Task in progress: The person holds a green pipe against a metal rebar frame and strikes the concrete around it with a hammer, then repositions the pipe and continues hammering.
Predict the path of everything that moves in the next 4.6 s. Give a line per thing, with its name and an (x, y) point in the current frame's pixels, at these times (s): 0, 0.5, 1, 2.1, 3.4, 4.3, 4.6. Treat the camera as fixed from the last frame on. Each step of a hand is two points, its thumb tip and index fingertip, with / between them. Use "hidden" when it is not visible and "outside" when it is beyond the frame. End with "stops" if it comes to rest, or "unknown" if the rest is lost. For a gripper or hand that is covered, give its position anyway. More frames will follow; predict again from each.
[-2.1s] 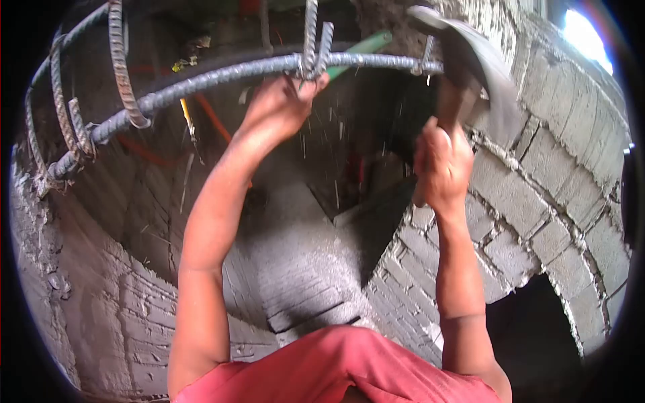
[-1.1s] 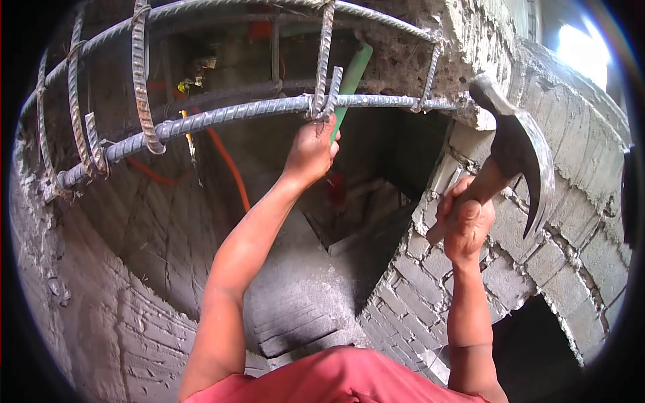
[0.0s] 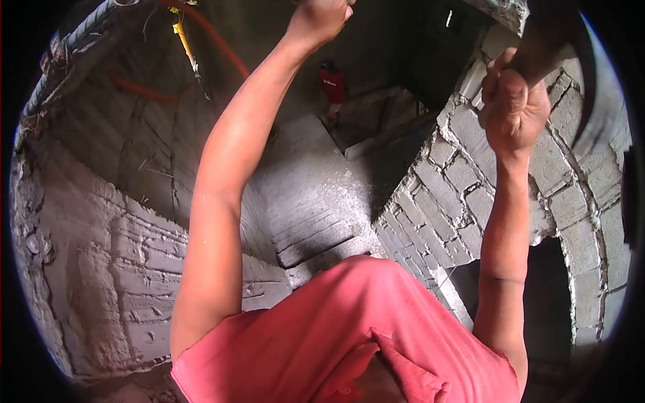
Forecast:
claw hammer with wooden handle: (549, 50) (612, 122) (577, 136) (576, 38) (550, 110) (468, 135) (469, 144)
left hand: outside/(350, 1) outside outside/(358, 3) outside/(349, 4) outside/(348, 1) (366, 7)/(359, 28) outside

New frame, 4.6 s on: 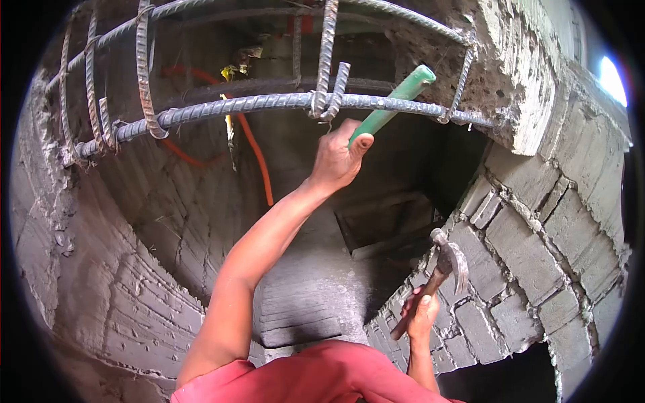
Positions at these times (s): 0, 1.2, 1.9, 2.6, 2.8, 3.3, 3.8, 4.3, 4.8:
claw hammer with wooden handle: (441, 272) outside (465, 120) (539, 368) (473, 111) (493, 129) (515, 349) (518, 144) (479, 121)
green pipe with nail: (390, 106) (401, 71) (404, 70) (395, 69) (392, 68) (397, 63) (406, 68) (398, 66) (395, 67)
left hand: (373, 134)/(364, 130) (364, 108)/(368, 104) (363, 108)/(369, 93) (359, 107)/(364, 95) (360, 108)/(366, 96) (353, 105)/(351, 103) (368, 112)/(369, 89) (367, 110)/(370, 82) (363, 108)/(366, 80)
right hand: (428, 295)/(416, 290) outside/(497, 299) (447, 170)/(445, 176) (478, 360)/(481, 233) (455, 141)/(443, 167) (435, 155)/(443, 156) (416, 260)/(457, 206) (452, 167)/(458, 171) (456, 154)/(448, 169)

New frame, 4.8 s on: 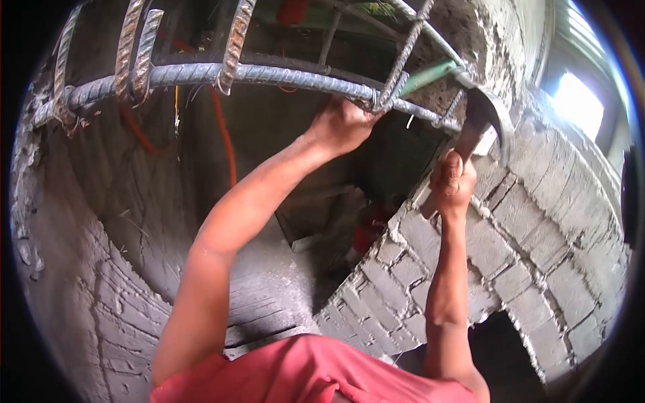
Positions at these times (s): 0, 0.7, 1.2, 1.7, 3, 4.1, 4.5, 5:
claw hammer with wooden handle: (472, 131) (590, 266) (590, 265) (577, 246) (456, 290) (486, 223) (493, 201) (490, 165)
green pipe with nail: (419, 81) (420, 76) (419, 76) (418, 76) (389, 99) (418, 86) (419, 80) (420, 81)
left hand: (386, 107)/(390, 84) (381, 103)/(384, 90) (378, 101)/(384, 83) (382, 104)/(385, 81) (376, 126)/(352, 128) (385, 109)/(379, 108) (385, 110)/(383, 109) (392, 108)/(379, 109)
right hand: (455, 153)/(441, 163) (582, 293)/(562, 220) (577, 289)/(554, 214) (553, 254)/(534, 192) (448, 306)/(426, 292) (456, 237)/(441, 216) (452, 186)/(446, 172) (430, 167)/(441, 162)

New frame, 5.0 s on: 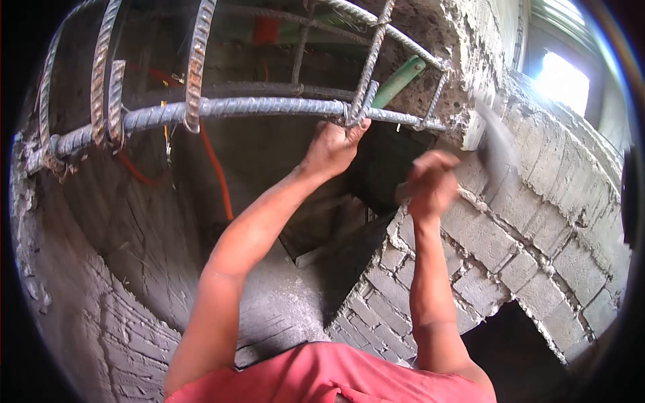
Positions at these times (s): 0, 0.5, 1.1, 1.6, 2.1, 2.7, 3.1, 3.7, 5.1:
claw hammer with wooden handle: (476, 161) (435, 125) (493, 172) (543, 215) (497, 208) (451, 204) (462, 247) (449, 145) (496, 171)
green pipe with nail: (394, 86) (392, 87) (391, 86) (391, 87) (383, 99) (376, 89) (376, 88) (389, 89) (381, 79)
left hand: (368, 118)/(357, 120) (370, 119)/(360, 124) (370, 120)/(362, 117) (370, 117)/(358, 119) (364, 127)/(346, 134) (344, 123)/(338, 105) (356, 117)/(340, 121) (372, 121)/(362, 118) (354, 116)/(351, 112)
right hand: (414, 173)/(426, 166) (418, 146)/(403, 158) (470, 196)/(443, 176) (525, 236)/(497, 177) (480, 203)/(447, 191) (432, 223)/(413, 206) (428, 248)/(416, 197) (428, 180)/(411, 165) (474, 140)/(470, 135)

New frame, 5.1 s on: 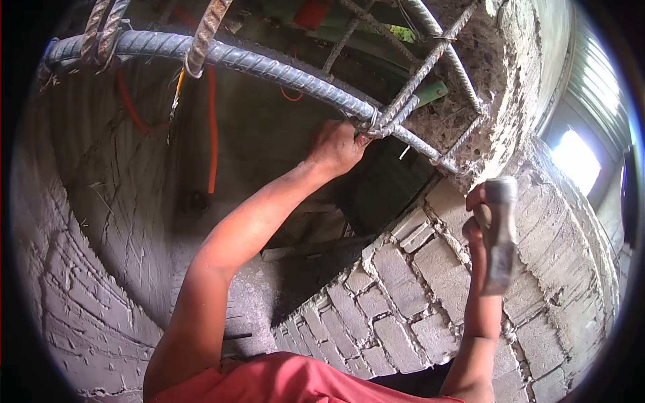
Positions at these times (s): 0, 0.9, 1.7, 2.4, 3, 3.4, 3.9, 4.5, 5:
claw hammer with wooden handle: (496, 230) (498, 220) (397, 297) (378, 301) (357, 318) (373, 298) (486, 253) (524, 327) (421, 316)
green pipe with nail: (415, 101) (400, 117) (384, 162) (373, 136) (349, 186) (372, 201) (487, 144) (480, 185) (341, 169)
left hand: (375, 128)/(372, 124) (379, 146)/(369, 139) (370, 189)/(354, 194) (355, 154)/(350, 177) (343, 211)/(327, 201) (365, 209)/(349, 192) (474, 184)/(457, 183) (456, 220)/(424, 192) (329, 177)/(314, 154)
right hand: (484, 193)/(481, 186) (465, 203)/(471, 199) (379, 317)/(357, 307) (370, 316)/(350, 306) (351, 332)/(332, 325) (373, 310)/(353, 305) (472, 269)/(457, 247) (507, 337)/(496, 288) (406, 330)/(392, 299)

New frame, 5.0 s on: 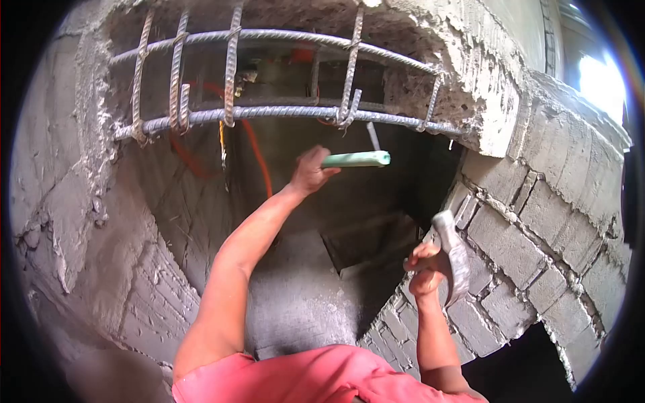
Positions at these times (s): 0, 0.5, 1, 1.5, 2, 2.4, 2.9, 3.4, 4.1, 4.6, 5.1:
claw hammer with wooden handle: (445, 262) (417, 251) (410, 243) (404, 241) (447, 194) (475, 127) (440, 68) (447, 79) (446, 92) (453, 88) (462, 89)
green pipe with nail: (353, 160) (376, 109) (368, 87) (370, 71) (370, 74) (378, 73) (379, 73) (387, 77) (392, 84) (384, 85) (372, 92)
left hand: (344, 168)/(331, 155) (362, 130)/(370, 149) (355, 111)/(374, 136) (352, 93)/(359, 116) (356, 115)/(359, 113) (365, 114)/(363, 111) (362, 112)/(356, 112) (361, 112)/(366, 106) (373, 123)/(373, 122) (374, 114)/(371, 124) (363, 119)/(362, 119)
right hand: (430, 275)/(419, 253) (417, 263)/(408, 263) (407, 254)/(400, 260) (398, 250)/(390, 251) (440, 213)/(424, 202) (455, 160)/(441, 143) (438, 94)/(440, 107) (437, 106)/(437, 110) (439, 109)/(442, 105) (446, 106)/(449, 114) (459, 106)/(456, 123)

